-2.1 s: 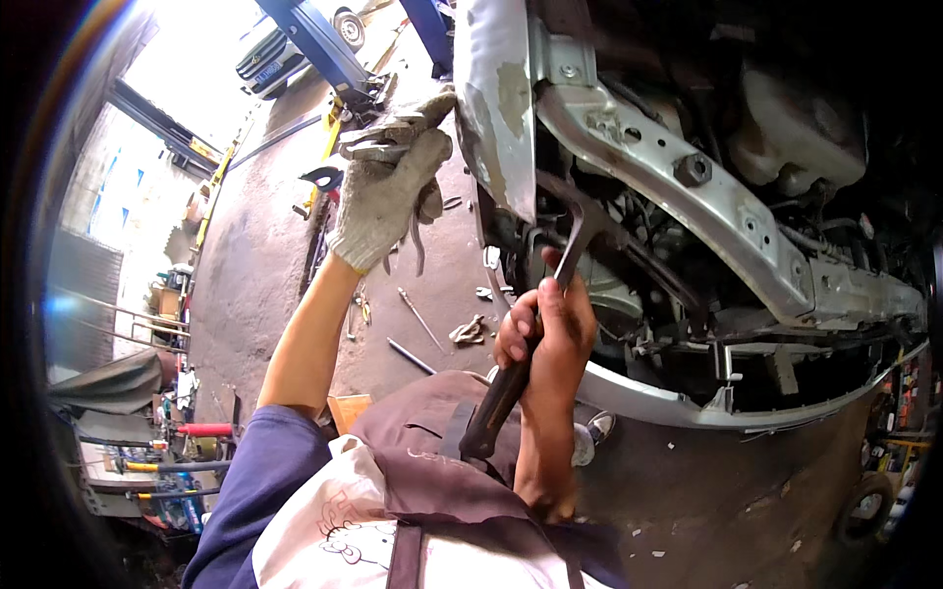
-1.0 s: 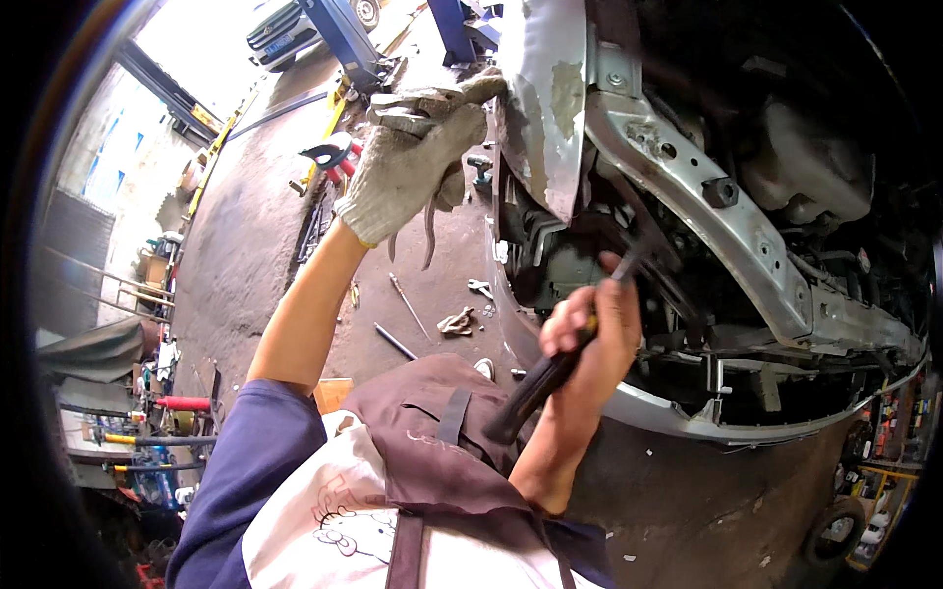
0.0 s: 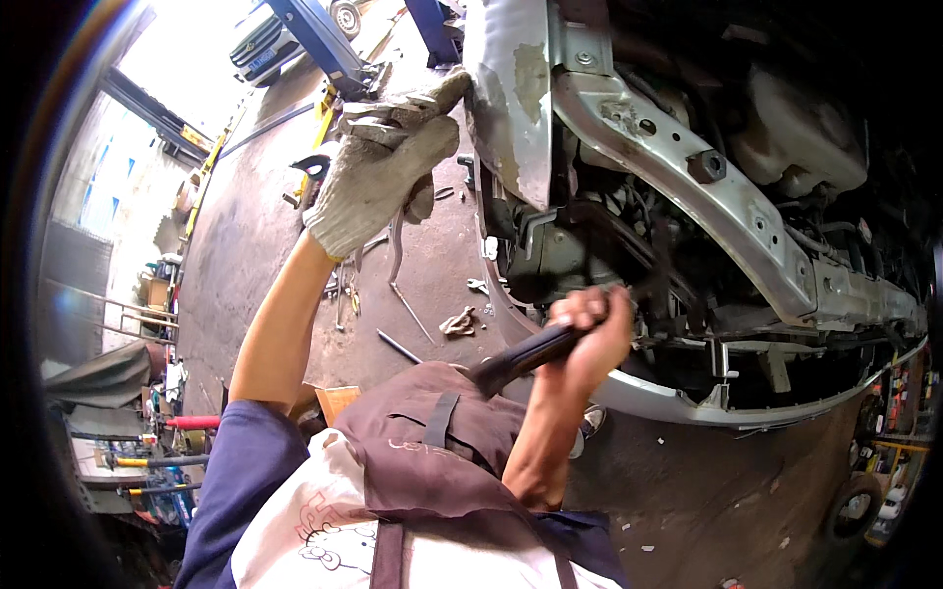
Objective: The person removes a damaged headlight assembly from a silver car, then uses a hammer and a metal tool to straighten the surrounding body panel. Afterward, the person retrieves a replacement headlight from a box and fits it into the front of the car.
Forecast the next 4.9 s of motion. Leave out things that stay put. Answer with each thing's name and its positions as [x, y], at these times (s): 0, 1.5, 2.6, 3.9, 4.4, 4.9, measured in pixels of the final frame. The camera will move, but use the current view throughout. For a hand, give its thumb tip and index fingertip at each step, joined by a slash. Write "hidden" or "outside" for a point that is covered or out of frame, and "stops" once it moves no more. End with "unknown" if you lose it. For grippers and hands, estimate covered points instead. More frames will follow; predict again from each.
black-handled body hammer: [601, 312] [671, 250] [710, 191] [695, 204] [606, 372] [504, 361]
silver metal panel pliers: [389, 165] [426, 181] [468, 228] [466, 238] [421, 265] [408, 314]
left hand: [451, 128]/[441, 154] [459, 110]/[459, 113] [448, 113]/[506, 136] [446, 126]/[497, 151] [426, 201]/[463, 206] [399, 311]/[439, 315]
right hand: [616, 287]/[602, 300] [638, 252]/[635, 243] [712, 141]/[694, 165] [711, 169]/[680, 182] [608, 362]/[598, 359] [514, 366]/[500, 352]

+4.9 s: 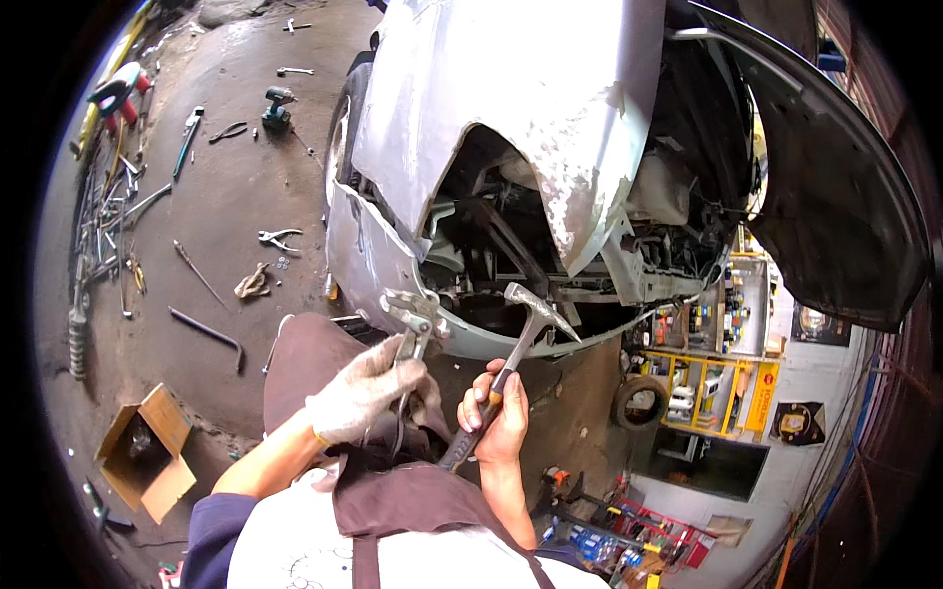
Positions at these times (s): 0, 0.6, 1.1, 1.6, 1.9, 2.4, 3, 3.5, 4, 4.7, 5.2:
black-handled body hammer: [504, 375] [544, 345] [560, 343] [566, 334] [552, 354] [558, 342] [556, 339] [555, 348] [562, 331] [549, 345] [549, 350]
silver metal panel pliers: [408, 358] [510, 192] [524, 225] [535, 236] [541, 233] [544, 232] [540, 220] [563, 219] [536, 215] [538, 208] [539, 206]
left hand: [421, 363]/[435, 349] [526, 214]/[509, 227] [544, 242]/[522, 250] [557, 248]/[534, 250] [561, 244]/[532, 256] [565, 244]/[537, 248] [562, 224]/[531, 244] [587, 227]/[558, 247] [558, 227]/[532, 249] [559, 217]/[535, 226] [561, 217]/[542, 236]
right hand: [520, 379]/[494, 367] [567, 325]/[544, 336] [580, 320]/[554, 344] [581, 316]/[561, 331] [574, 328]/[551, 348] [572, 313]/[552, 328] [578, 312]/[553, 334] [572, 315]/[552, 342] [574, 308]/[564, 323] [565, 320]/[554, 334] [573, 318]/[543, 343]

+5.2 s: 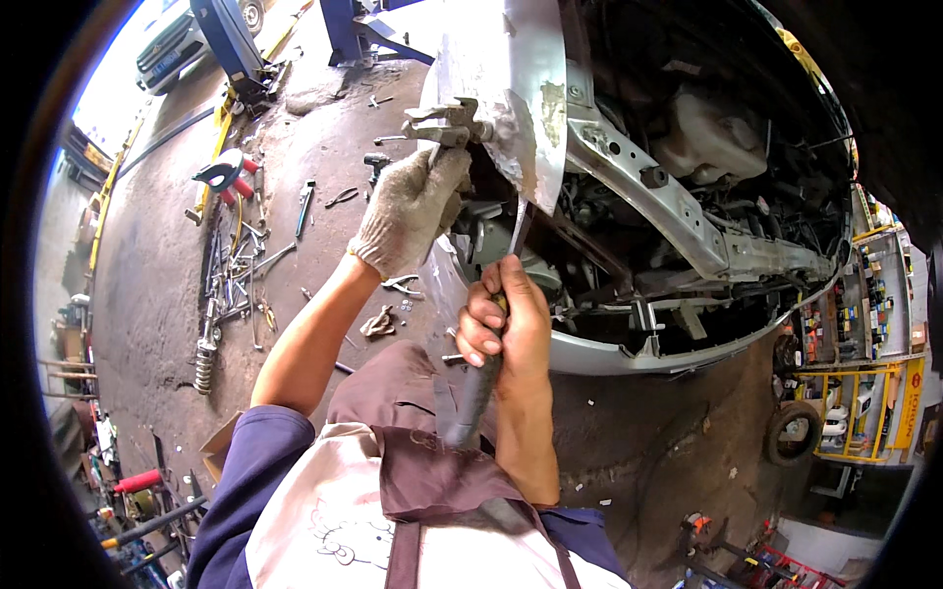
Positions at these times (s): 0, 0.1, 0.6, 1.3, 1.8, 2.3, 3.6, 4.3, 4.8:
black-handled body hammer: [502, 294] [519, 287] [521, 274] [568, 313] [516, 281] [508, 269] [382, 271] [438, 237] [405, 186]
silver metal panel pliers: [441, 156] [437, 159] [425, 118] [454, 152] [449, 162] [445, 139] [430, 282] [561, 334] [540, 320]
left hand: [463, 158]/[468, 183] [462, 160]/[467, 184] [445, 118]/[453, 148] [480, 158]/[477, 166] [474, 168]/[476, 166] [473, 165]/[472, 164] [401, 243]/[432, 263] [456, 189]/[465, 222] [422, 140]/[438, 178]
right hand: [524, 257]/[496, 288] [540, 258]/[509, 282] [537, 248]/[517, 277] [588, 287]/[572, 295] [532, 256]/[508, 287] [522, 233]/[502, 269] [378, 319]/[385, 308] [516, 347]/[518, 352] [516, 324]/[526, 328]

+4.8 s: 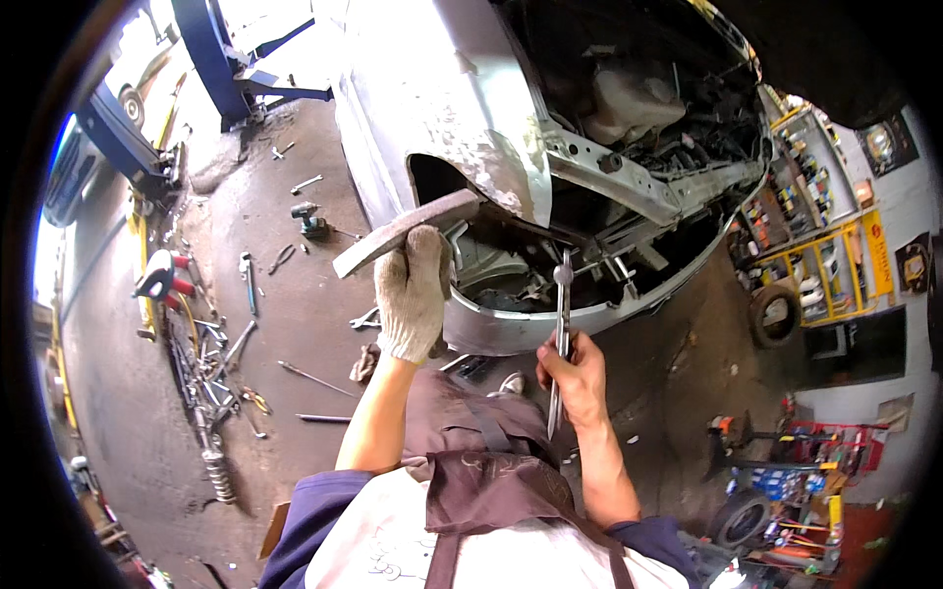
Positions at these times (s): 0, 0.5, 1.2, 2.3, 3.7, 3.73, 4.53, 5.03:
black-handled body hammer: [418, 272] [498, 244] [508, 228] [530, 226] hidden hidden [456, 201] [427, 220]
silver metal panel pliers: [561, 336] [541, 281] [564, 189] [568, 209] [579, 193] [574, 187] [568, 195] [564, 201]
left hand: [423, 225]/[441, 252] [494, 166]/[484, 194] [573, 107]/[536, 153] [580, 138]/[571, 186] unknown
right hand: [543, 347]/[551, 346] [549, 285]/[518, 298] [586, 223]/[553, 234] [583, 217]/[565, 219] [595, 243]/[574, 247] [589, 237]/[568, 242] [589, 238]/[575, 243] [572, 240]/[550, 255]

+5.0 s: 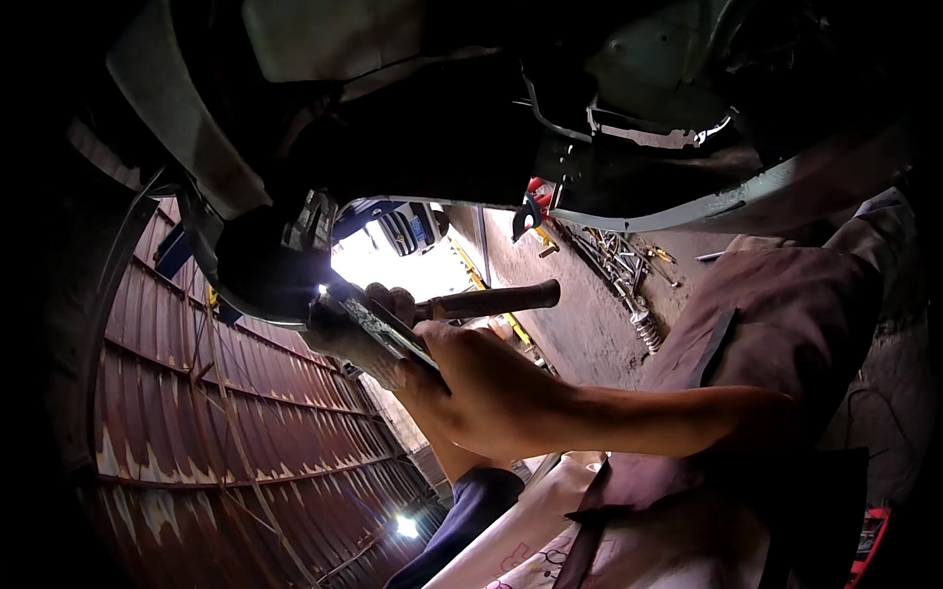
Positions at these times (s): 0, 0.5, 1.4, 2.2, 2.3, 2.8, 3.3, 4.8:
black-handled body hammer: [417, 312] [410, 289] [436, 312] [436, 330] [436, 333] [434, 344] [432, 352] [436, 314]
silver metal panel pliers: [368, 317] [423, 262] [474, 331] [465, 342] [467, 342] [574, 325] [477, 359] [490, 343]
left hand: [312, 285]/[342, 305] [319, 271]/[354, 286] [387, 296]/[426, 284] [384, 314]/[431, 305] [387, 317]/[433, 311] [380, 332]/[429, 321] [378, 337]/[428, 323] [383, 293]/[426, 292]
right hand: [401, 356]/[426, 355] [417, 315]/[438, 322] [479, 341]/[497, 351] [475, 360]/[493, 371] [475, 359]/[495, 371] [554, 294]/[547, 323] [486, 380]/[511, 393] [495, 349]/[510, 366]

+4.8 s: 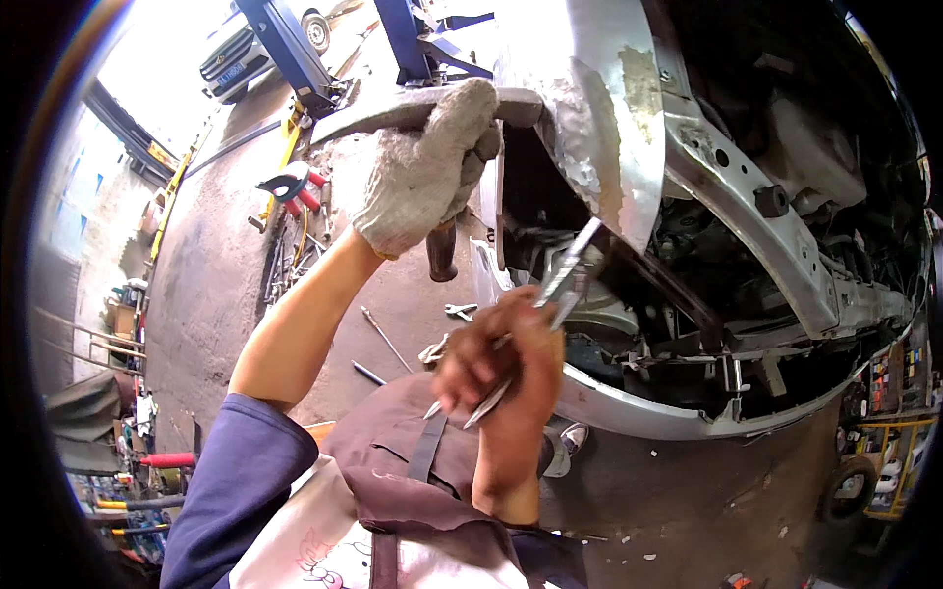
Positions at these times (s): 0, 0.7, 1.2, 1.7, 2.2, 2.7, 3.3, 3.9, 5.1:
black-handled body hammer: [438, 165] [427, 163] [410, 146] [453, 156] [444, 153] [448, 150] [419, 135] [441, 221] [429, 159]
silver metal panel pliers: [556, 287] [530, 270] [545, 260] [596, 303] [546, 258] [560, 275] [538, 246] [547, 356] [497, 226]
left hand: [474, 79]/[483, 148] [471, 83]/[476, 145] [443, 69]/[467, 121] [479, 82]/[491, 140] [473, 81]/[492, 130] [473, 78]/[487, 134] [450, 83]/[462, 131] [445, 147]/[464, 187] [465, 98]/[485, 135]
right hand: [546, 296]/[510, 321] [509, 297]/[473, 325] [511, 275]/[488, 299] [598, 284]/[579, 296] [521, 274]/[489, 304] [549, 281]/[507, 302] [501, 285]/[480, 313] [507, 387]/[509, 396] [531, 236]/[474, 231]

